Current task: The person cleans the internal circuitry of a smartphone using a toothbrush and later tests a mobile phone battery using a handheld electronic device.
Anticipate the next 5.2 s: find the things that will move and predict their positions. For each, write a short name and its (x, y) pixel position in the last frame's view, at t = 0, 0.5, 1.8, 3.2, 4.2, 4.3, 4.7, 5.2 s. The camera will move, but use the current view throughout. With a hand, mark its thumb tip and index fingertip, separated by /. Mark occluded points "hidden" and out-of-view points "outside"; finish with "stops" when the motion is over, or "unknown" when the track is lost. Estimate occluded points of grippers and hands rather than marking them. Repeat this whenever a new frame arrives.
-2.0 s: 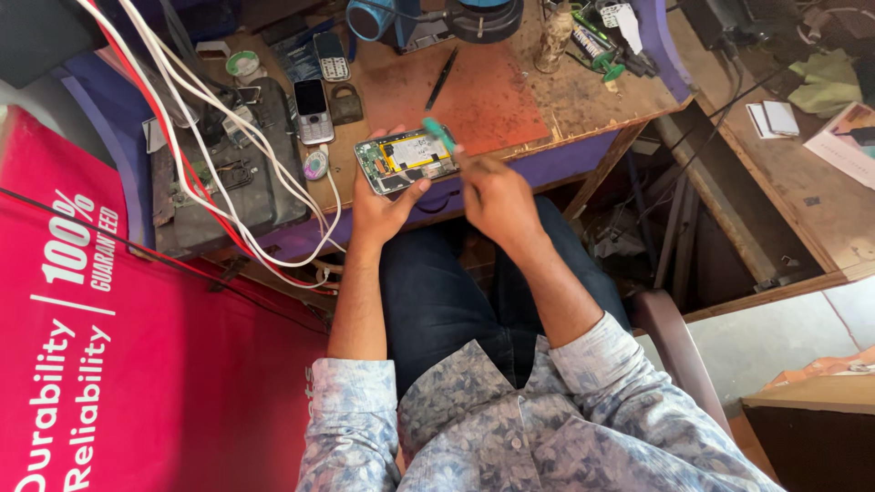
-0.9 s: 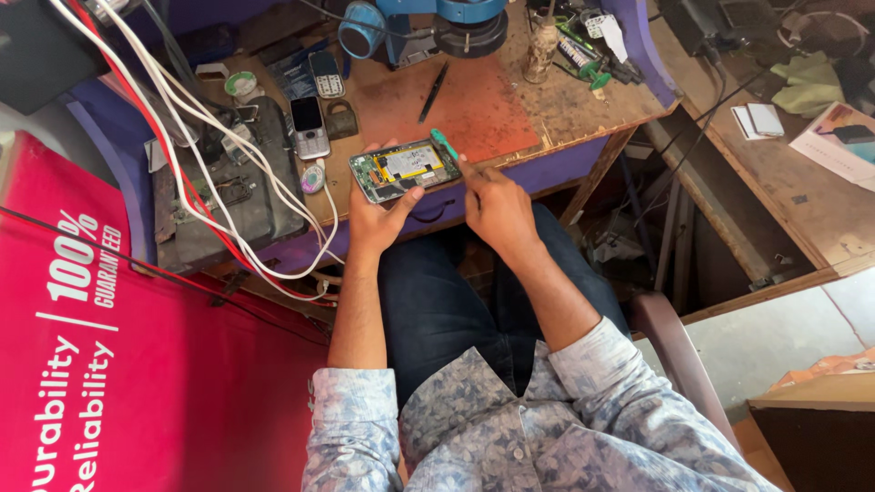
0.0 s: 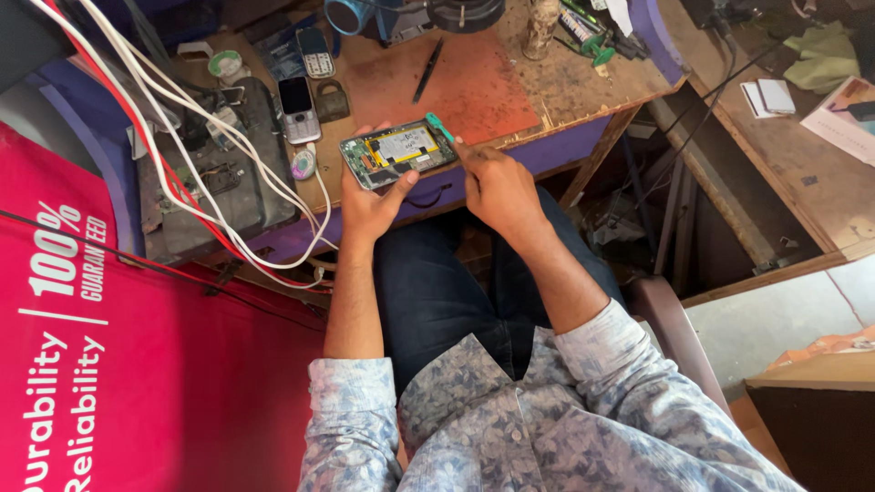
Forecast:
opened smartphone with exposed battery: (399, 150) (394, 153) (400, 159) (394, 158) (397, 163) (397, 161) (402, 167) (404, 170)
green toothbrush: (450, 138) (468, 174) (367, 169) (424, 146) (447, 147) (456, 158) (465, 179) (426, 229)
left hand: (413, 174)/(372, 129) (413, 177)/(368, 131) (413, 186)/(371, 136) (420, 184)/(371, 136) (419, 182)/(371, 139) (419, 184)/(372, 142) (434, 203)/(380, 149) (437, 202)/(376, 154)
right hand: (472, 176)/(459, 141) (487, 213)/(473, 179) (404, 198)/(374, 168) (448, 183)/(432, 146) (475, 181)/(453, 150) (482, 195)/(460, 162) (491, 210)/(478, 182) (454, 263)/(434, 232)

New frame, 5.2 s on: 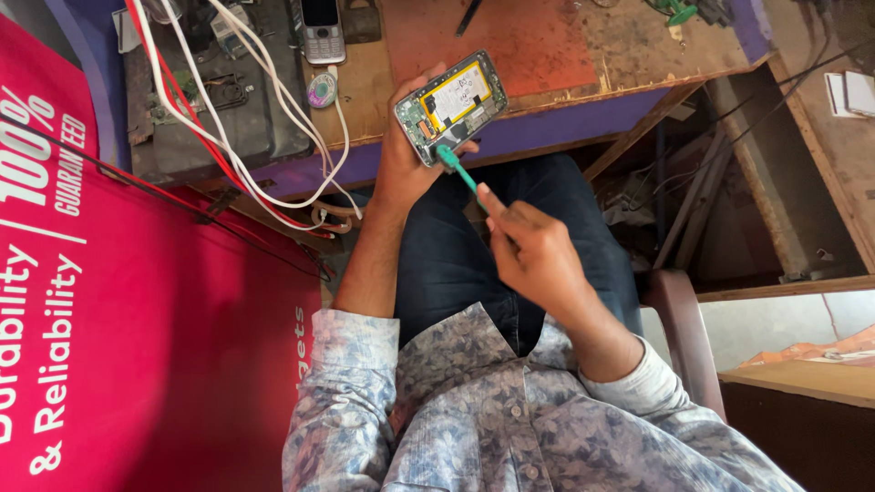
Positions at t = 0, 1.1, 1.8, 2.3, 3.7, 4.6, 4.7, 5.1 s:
opened smartphone with exposed battery: (450, 107) (457, 106) (452, 103) (454, 103) (455, 97) (418, 83) (397, 81) (398, 90)
green toothbrush: (469, 180) (444, 111) (507, 79) (555, 150) (536, 140) (549, 144) (561, 127) (573, 73)
left hand: (477, 151)/(423, 81) (482, 143)/(428, 76) (480, 140)/(429, 75) (480, 133)/(431, 72) (485, 136)/(435, 73) (407, 97)/(380, 62) (382, 93)/(356, 61) (378, 98)/(356, 62)
right hand: (491, 224)/(478, 186) (471, 163)/(457, 117) (519, 122)/(514, 82) (562, 190)/(559, 151) (541, 185)/(545, 140) (550, 180)/(557, 134) (558, 163)/(573, 119) (572, 103)/(577, 89)

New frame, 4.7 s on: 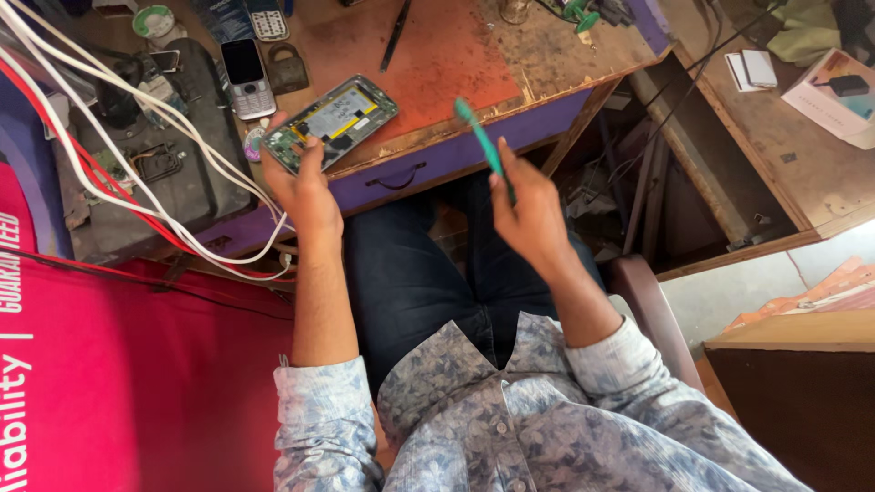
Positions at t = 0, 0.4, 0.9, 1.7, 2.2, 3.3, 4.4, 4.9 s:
opened smartphone with exposed battery: (330, 126) (331, 134) (325, 147) (344, 121) (329, 110) (296, 142) (320, 136) (323, 128)
green toothbrush: (488, 145) (494, 91) (506, 92) (466, 133) (458, 119) (447, 120) stops
left hand: (316, 140)/(286, 114) (313, 145)/(286, 115) (302, 154)/(282, 123) (320, 136)/(307, 112) (302, 138)/(313, 122) (290, 141)/(312, 149) (323, 141)/(313, 127) (335, 143)/(312, 117)
right hand: (494, 178)/(497, 136) (499, 119)/(502, 104) (509, 120)/(514, 98) (475, 163)/(479, 142) (473, 176)/(471, 120) (464, 181)/(458, 123) stops

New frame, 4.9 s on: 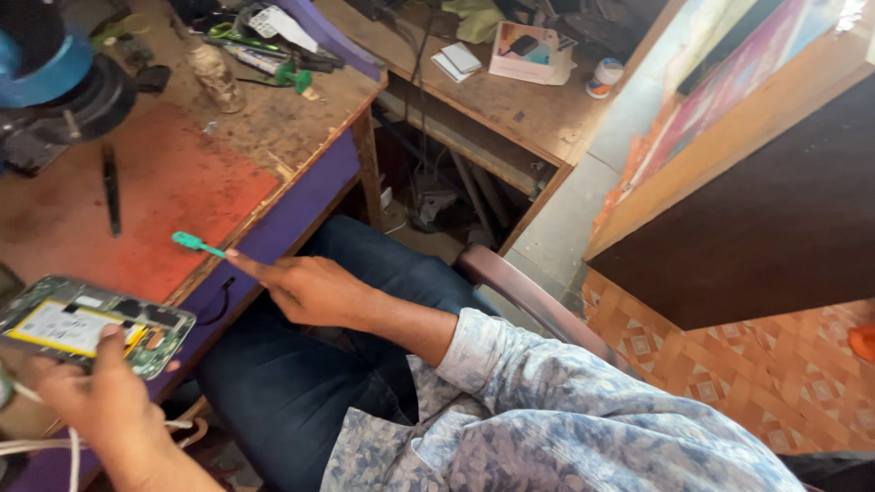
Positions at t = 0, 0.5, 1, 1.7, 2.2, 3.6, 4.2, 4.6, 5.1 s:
opened smartphone with exposed battery: (93, 325) (103, 318) (134, 307) (121, 316) (117, 308) (135, 299) (111, 311) stops
green toothbrush: (216, 253) (222, 250) (177, 262) (94, 286) (60, 311) (227, 304) (241, 306) stops
left hand: (117, 331)/(73, 323) (127, 320)/(79, 309) (150, 310)/(103, 304) (149, 311)/(103, 299) (149, 311)/(99, 297) (154, 305)/(121, 300) (134, 317)/(92, 305) (136, 323)/(90, 307) (140, 316)/(96, 305)
right hand: (278, 291)/(228, 249) (279, 286)/(233, 247) (228, 284)/(182, 259) (158, 305)/(103, 286) (155, 313)/(86, 299) (286, 334)/(235, 295) (300, 336)/(250, 302) stops

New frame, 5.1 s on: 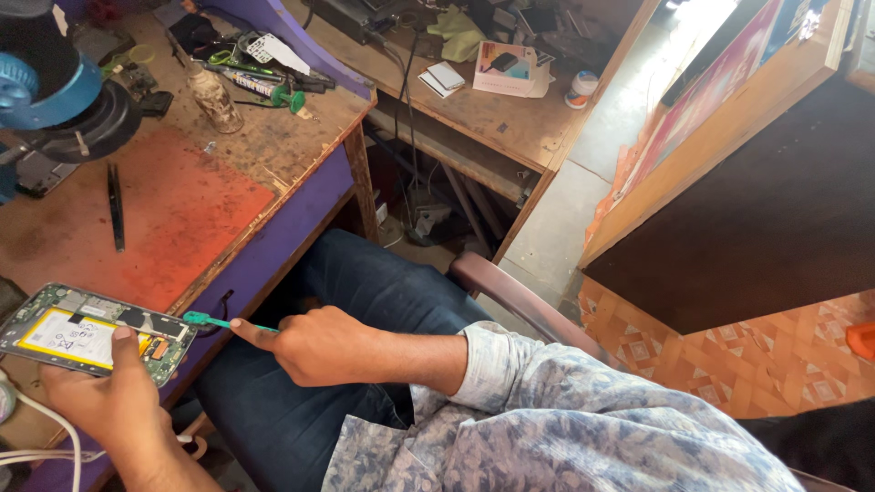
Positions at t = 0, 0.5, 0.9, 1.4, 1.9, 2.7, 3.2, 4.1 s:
opened smartphone with exposed battery: (96, 336) (98, 334) (99, 332) (104, 327) (77, 351) (71, 340) (112, 328) (238, 341)
green toothbrush: (226, 324) (229, 322) (229, 322) (227, 315) (220, 311) (198, 336) (278, 212) (212, 175)
left hand: (127, 335)/(82, 325) (129, 333)/(82, 327) (129, 331)/(80, 324) (129, 324)/(83, 322) (122, 341)/(22, 379) (126, 334)/(40, 378) (136, 331)/(92, 315) (233, 350)/(236, 305)
right hand: (287, 351)/(236, 320) (286, 352)/(235, 318) (283, 353)/(236, 318) (282, 341)/(238, 309) (261, 333)/(224, 304) (266, 370)/(217, 329) (322, 252)/(303, 225) (211, 272)/(228, 284)

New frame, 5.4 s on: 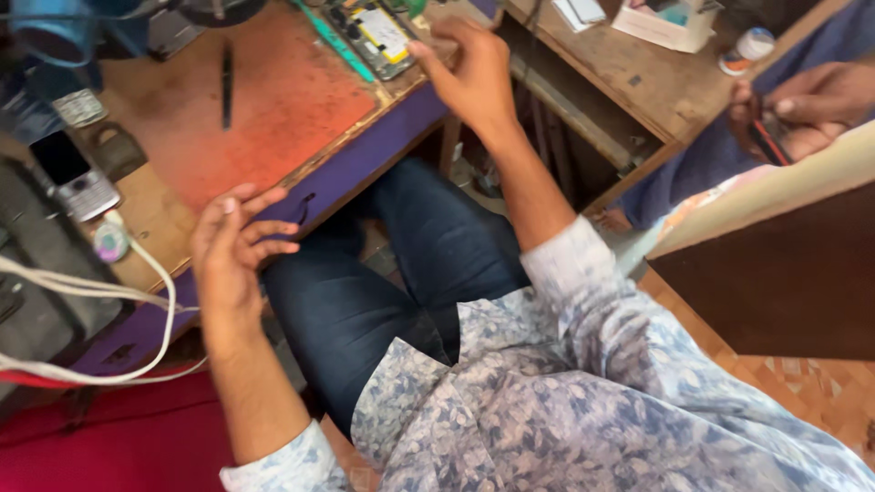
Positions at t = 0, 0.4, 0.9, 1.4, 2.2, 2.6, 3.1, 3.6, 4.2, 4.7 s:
black keypad phone with red trim: (768, 137) (768, 137) (503, 192) (344, 369) (204, 329) (232, 360) (193, 423) (152, 372) outside outside
white charging cable: (55, 369) (55, 369) (55, 369) (55, 369) (55, 369) (59, 421) (63, 422) outside (12, 378) (12, 378)
left hand: (231, 202)/(254, 189) (221, 210)/(237, 195) (309, 252)/(302, 225) (382, 367)/(382, 332) (231, 308)/(212, 306) (249, 327)/(242, 304) (209, 388)/(128, 396) (144, 337)/(74, 348) outside outside
right hand: (417, 51)/(439, 33) (776, 228)/(653, 176) (500, 228)/(486, 248) (384, 322)/(388, 319) (356, 307)/(363, 311) (338, 338)/(318, 342) (358, 274)/(342, 266) (263, 372)/(253, 354) (274, 369)/(264, 361) (229, 377)/(186, 359)

